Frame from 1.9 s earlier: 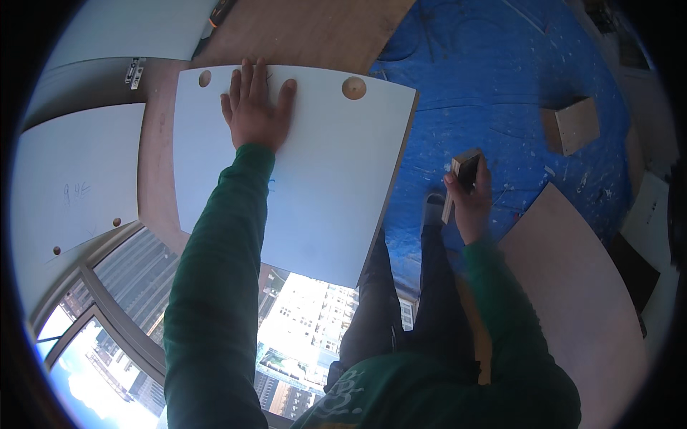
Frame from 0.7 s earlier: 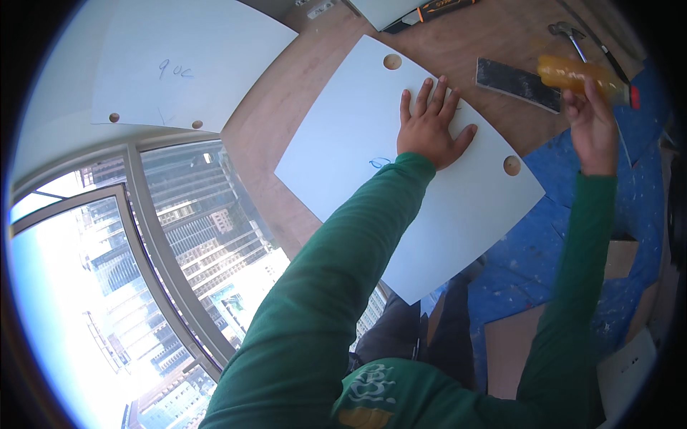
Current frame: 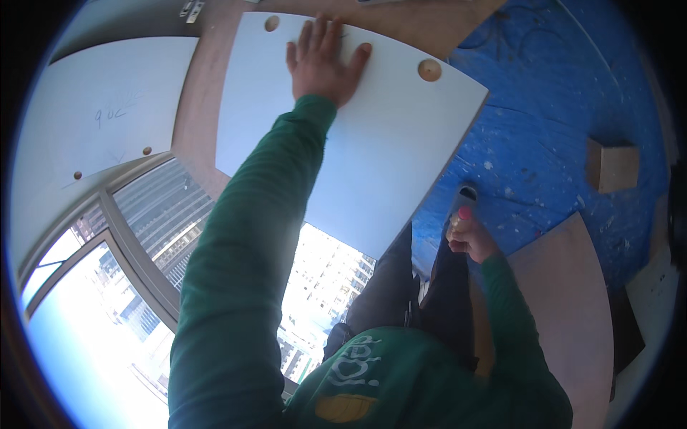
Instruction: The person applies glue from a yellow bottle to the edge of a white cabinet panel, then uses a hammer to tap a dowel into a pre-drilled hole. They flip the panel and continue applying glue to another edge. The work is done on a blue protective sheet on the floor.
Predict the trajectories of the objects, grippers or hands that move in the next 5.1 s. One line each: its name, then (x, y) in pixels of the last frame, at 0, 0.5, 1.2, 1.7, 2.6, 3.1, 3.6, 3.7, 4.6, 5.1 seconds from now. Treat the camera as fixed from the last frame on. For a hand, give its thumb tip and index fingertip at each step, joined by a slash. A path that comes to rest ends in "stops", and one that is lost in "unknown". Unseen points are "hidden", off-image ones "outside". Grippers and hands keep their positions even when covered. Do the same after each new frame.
yellow glue bottle with red cap: (459, 224) (529, 159) (549, 163) (560, 155) (526, 135) (524, 178) (521, 226) (518, 226) (505, 224) (526, 183)
left hand: (364, 50)/(334, 17) (351, 45)/(325, 13) (349, 44)/(322, 14) (351, 45)/(323, 13) (349, 44)/(322, 12) (355, 44)/(333, 10) (416, 185)/(442, 169) (389, 228)/(411, 212) unknown
right hand: (454, 234)/(452, 215) (556, 155)/(541, 127) (576, 175)/(581, 137) (528, 157)/(540, 153) (550, 128)/(529, 123) (548, 181)/(522, 164) (542, 226)/(522, 210) (538, 226)/(518, 210) (527, 221)/(507, 209) (548, 192)/(525, 170)

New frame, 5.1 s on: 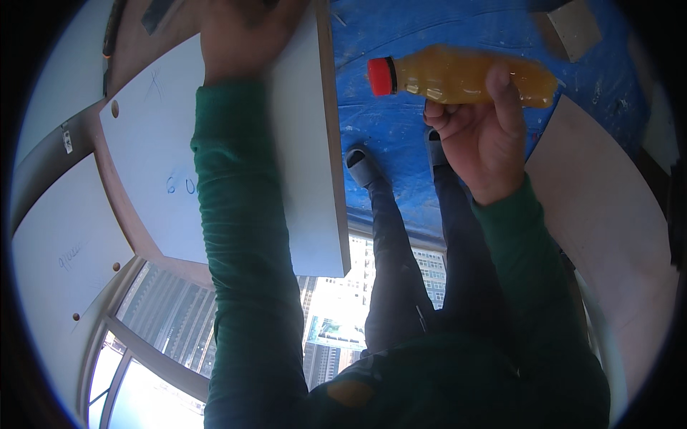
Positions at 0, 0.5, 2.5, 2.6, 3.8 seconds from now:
yellow glue bottle with red cap: (466, 76) (461, 35) outside outside outside
left hand: outside/(289, 1) outside outside stops
right hand: (505, 68)/(454, 59) (502, 22)/(453, 21) outside outside outside

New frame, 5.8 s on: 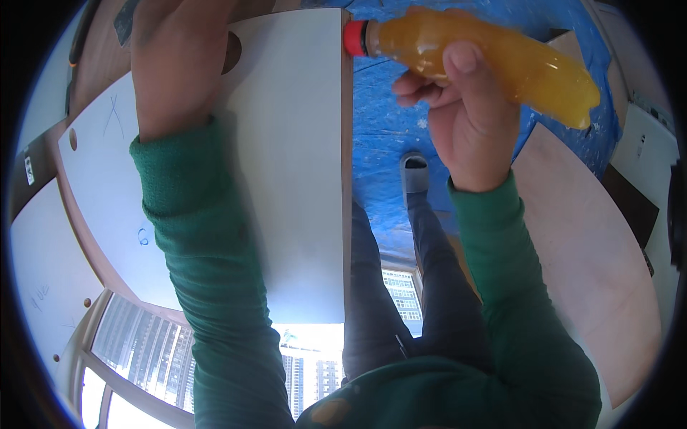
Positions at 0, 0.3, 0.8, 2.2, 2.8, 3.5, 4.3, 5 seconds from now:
yellow glue bottle with red cap: (478, 58) (476, 37) (491, 25) (474, 65) (480, 34) (476, 30) (453, 73) (465, 88)
right hand: (463, 53)/(435, 27) (466, 3)/outside outside (449, 57)/(429, 27) (453, 5)/outside (457, 2)/(430, 3) (489, 57)/(435, 52) (449, 86)/(433, 41)

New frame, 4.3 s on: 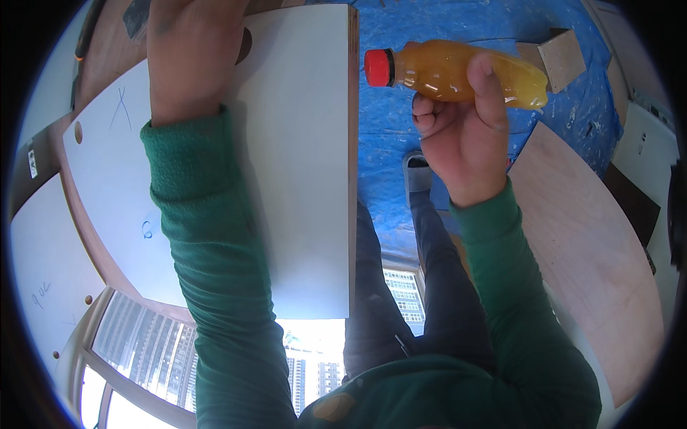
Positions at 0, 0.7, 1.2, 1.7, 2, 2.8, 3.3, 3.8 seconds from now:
yellow glue bottle with red cap: (459, 73) (471, 87) (475, 78) (470, 77) (466, 102) (473, 123) (480, 92) (483, 58)
right hand: (493, 58)/(441, 53) (457, 85)/(440, 42) (447, 77)/(433, 45) (445, 71)/(429, 41) (482, 94)/(434, 72) (442, 137)/(440, 75) (436, 95)/(434, 48) (441, 55)/(421, 25)

